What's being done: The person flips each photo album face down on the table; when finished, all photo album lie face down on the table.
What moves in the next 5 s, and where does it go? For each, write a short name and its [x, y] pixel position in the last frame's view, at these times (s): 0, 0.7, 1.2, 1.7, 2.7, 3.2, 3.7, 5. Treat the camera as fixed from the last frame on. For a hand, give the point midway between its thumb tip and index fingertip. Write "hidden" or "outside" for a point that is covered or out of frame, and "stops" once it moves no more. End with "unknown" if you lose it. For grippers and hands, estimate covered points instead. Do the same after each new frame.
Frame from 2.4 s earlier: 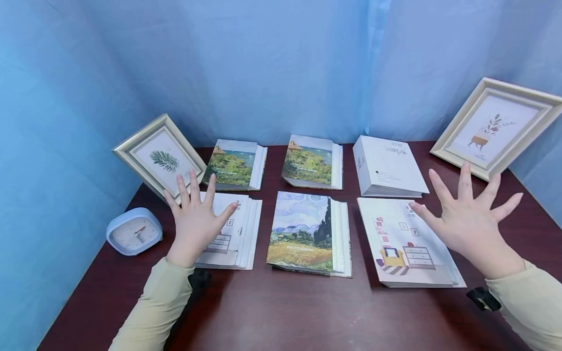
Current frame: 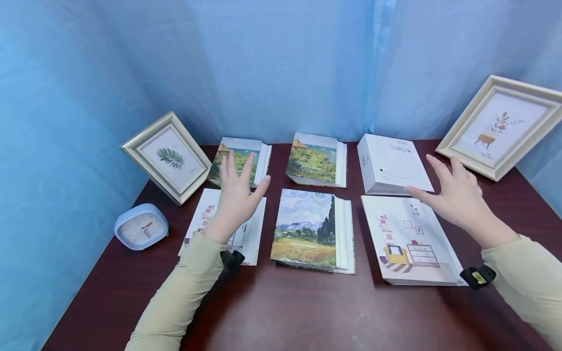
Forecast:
left hand: [266, 165] [312, 152] [329, 148] [342, 148] [365, 158] [368, 167] [370, 172] unknown
right hand: [422, 170] [417, 165] [406, 169] [401, 171] stops

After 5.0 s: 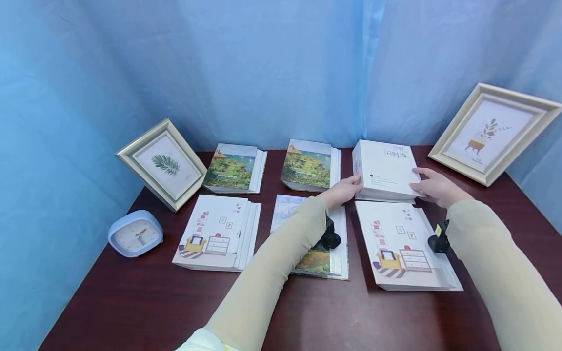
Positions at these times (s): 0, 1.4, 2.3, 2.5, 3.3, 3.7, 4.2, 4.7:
white photo album: [386, 170] [372, 164] [363, 158] [363, 157] [371, 156] [379, 155] [373, 156] [374, 157]
right hand: [414, 175] [390, 180] [374, 154] [373, 151] [383, 145] [392, 148] [394, 152] [397, 160]

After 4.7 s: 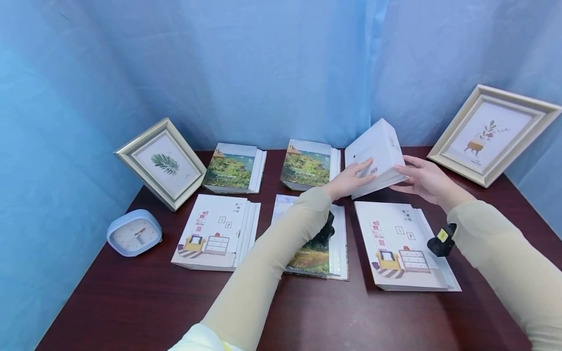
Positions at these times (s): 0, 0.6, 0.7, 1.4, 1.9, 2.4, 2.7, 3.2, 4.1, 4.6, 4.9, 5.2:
left hand: [377, 166] [377, 182] [377, 184] unknown
right hand: [397, 160] [410, 172] [411, 172] [416, 177] [415, 170] [392, 165] [370, 160] [346, 160] [330, 174] unknown

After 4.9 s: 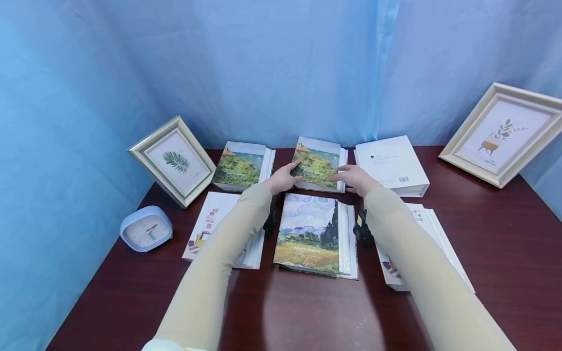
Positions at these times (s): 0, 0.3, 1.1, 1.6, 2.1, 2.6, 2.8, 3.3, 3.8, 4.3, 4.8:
green coastal landscape photo album: [320, 164] [318, 163] [313, 160] [309, 157] [311, 155] [318, 152] [321, 152] [324, 153] stops
left hand: [306, 168] [305, 166] [300, 157] [299, 154] [303, 150] [320, 147] [326, 149] [324, 153] [322, 157] [324, 157] [327, 160]
right hand: [338, 174] [337, 174] [327, 172] [320, 172] [321, 171] [330, 153] [335, 145] [339, 141] [337, 144] [343, 147] [344, 150]

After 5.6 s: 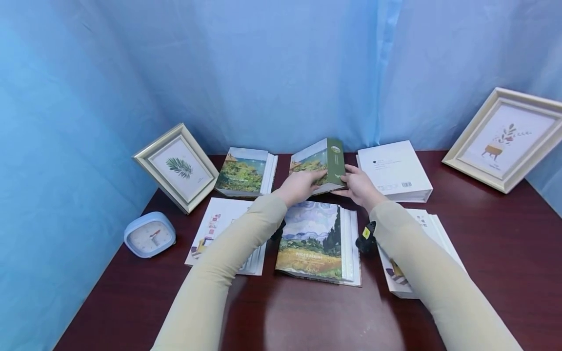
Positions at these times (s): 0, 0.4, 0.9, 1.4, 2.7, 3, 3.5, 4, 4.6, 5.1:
left hand: [328, 178] [325, 182] [328, 189] [328, 189] [319, 187] [313, 185] [299, 183] [275, 181] [248, 180] [240, 181]
right hand: [347, 170] [348, 172] [345, 174] [346, 173] [345, 168] [339, 168] [322, 170] [311, 171] [298, 176] [286, 180]

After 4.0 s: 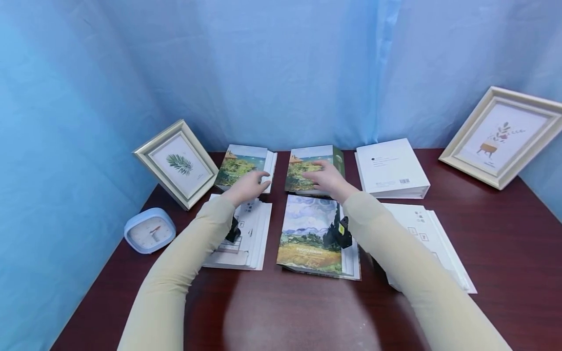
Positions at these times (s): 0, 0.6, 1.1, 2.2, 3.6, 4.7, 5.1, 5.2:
green coastal landscape photo album: [246, 169] [246, 169] [246, 169] [249, 168] [256, 164] [256, 157] [262, 156] [264, 156]
left hand: [275, 178] [248, 177] [240, 179] [234, 174] [238, 167] [243, 152] [250, 152] [254, 153]
right hand: [311, 168] [298, 173] [286, 177] [271, 181] [276, 184] [275, 177] [277, 166] [278, 164]

